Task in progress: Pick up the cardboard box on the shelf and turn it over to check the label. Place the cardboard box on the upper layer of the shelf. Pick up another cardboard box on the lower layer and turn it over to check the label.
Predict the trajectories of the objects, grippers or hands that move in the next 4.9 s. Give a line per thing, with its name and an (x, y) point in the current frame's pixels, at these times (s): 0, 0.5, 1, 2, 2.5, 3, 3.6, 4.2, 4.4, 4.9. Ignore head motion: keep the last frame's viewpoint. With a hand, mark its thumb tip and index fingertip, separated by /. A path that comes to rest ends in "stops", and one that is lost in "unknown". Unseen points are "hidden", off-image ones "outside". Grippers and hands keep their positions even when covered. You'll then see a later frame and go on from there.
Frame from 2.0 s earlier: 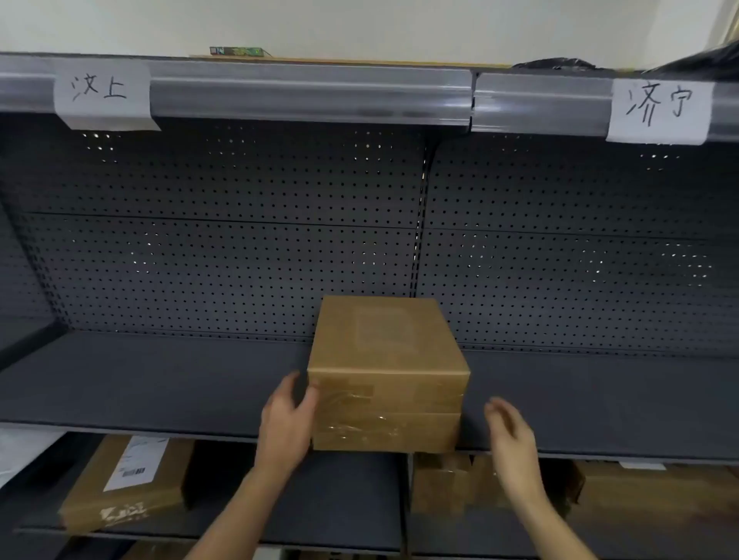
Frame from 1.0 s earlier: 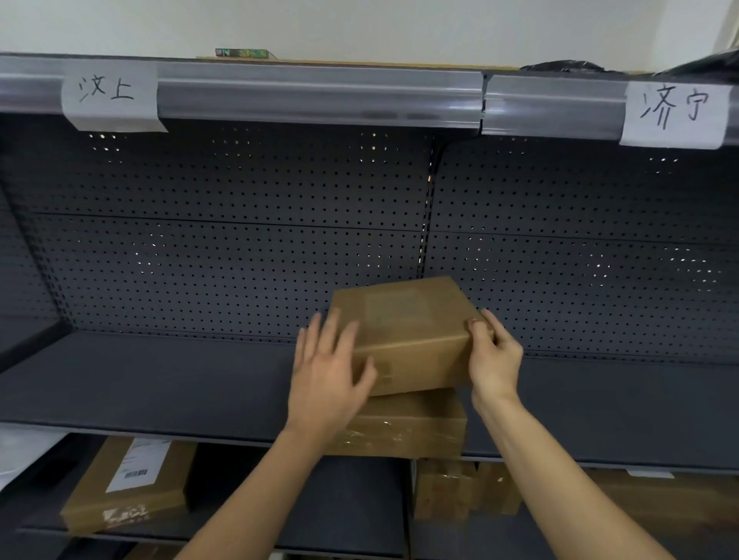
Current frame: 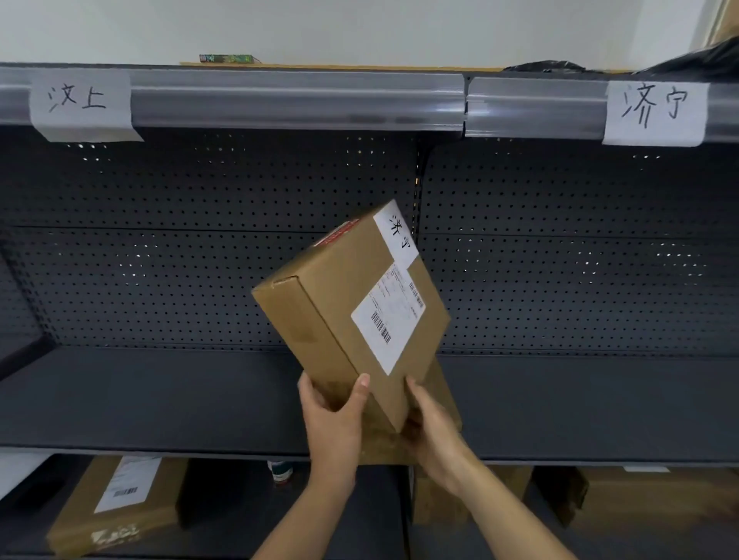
cardboard box labeled 济宁: (356, 309) (374, 320) (389, 319) (592, 169) outside (612, 29) (598, 60) (578, 64) stops
cardboard box labeled 汶上: (398, 433) (398, 433) (398, 433) (398, 433) (398, 433) (398, 433) (398, 433) (398, 433) (398, 433) (385, 400)
left hand: (368, 376)/(329, 353) (376, 386)/(313, 355) (316, 370)/(301, 332) (464, 263)/(407, 180) outside outside (595, 7)/(534, 39) outside (467, 170)/(467, 154) (376, 428)/(341, 392)
right hand: (405, 375)/(390, 372) (429, 370)/(426, 356) (463, 369)/(470, 331) outside outside outside outside/(732, 13) outside (556, 164)/(544, 163) (439, 411)/(449, 399)

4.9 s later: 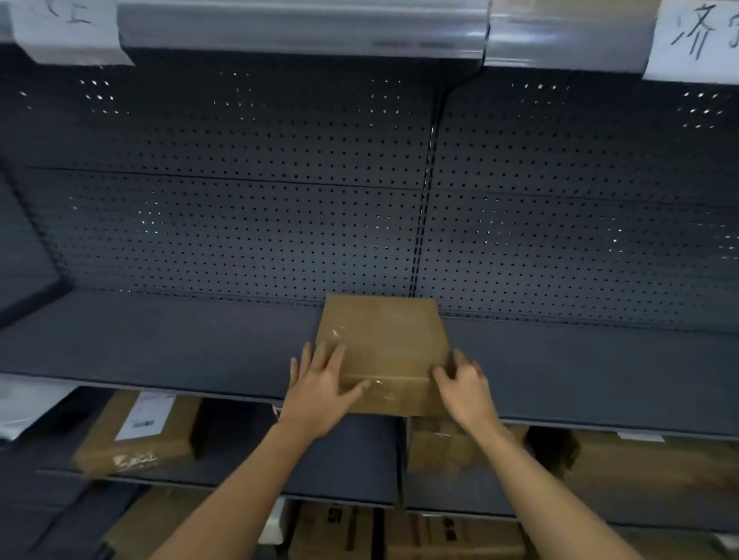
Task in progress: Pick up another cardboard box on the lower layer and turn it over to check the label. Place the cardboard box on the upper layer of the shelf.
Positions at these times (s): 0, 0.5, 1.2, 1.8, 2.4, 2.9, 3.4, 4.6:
cardboard box labeled 汶上: (382, 352) (383, 352) (379, 332) (357, 298) (356, 299) (351, 314) (275, 296) outside
left hand: (372, 378)/(341, 344) (370, 387)/(341, 351) (382, 412)/(366, 342) (370, 353)/(309, 316) (351, 350)/(337, 342) (275, 358)/(268, 329) (205, 356)/(185, 335) outside
right hand: (437, 367)/(448, 358) (435, 361)/(445, 358) (445, 326)/(439, 328) (447, 334)/(449, 324) (428, 347)/(406, 345) (438, 330)/(425, 322) (359, 336)/(390, 284) outside

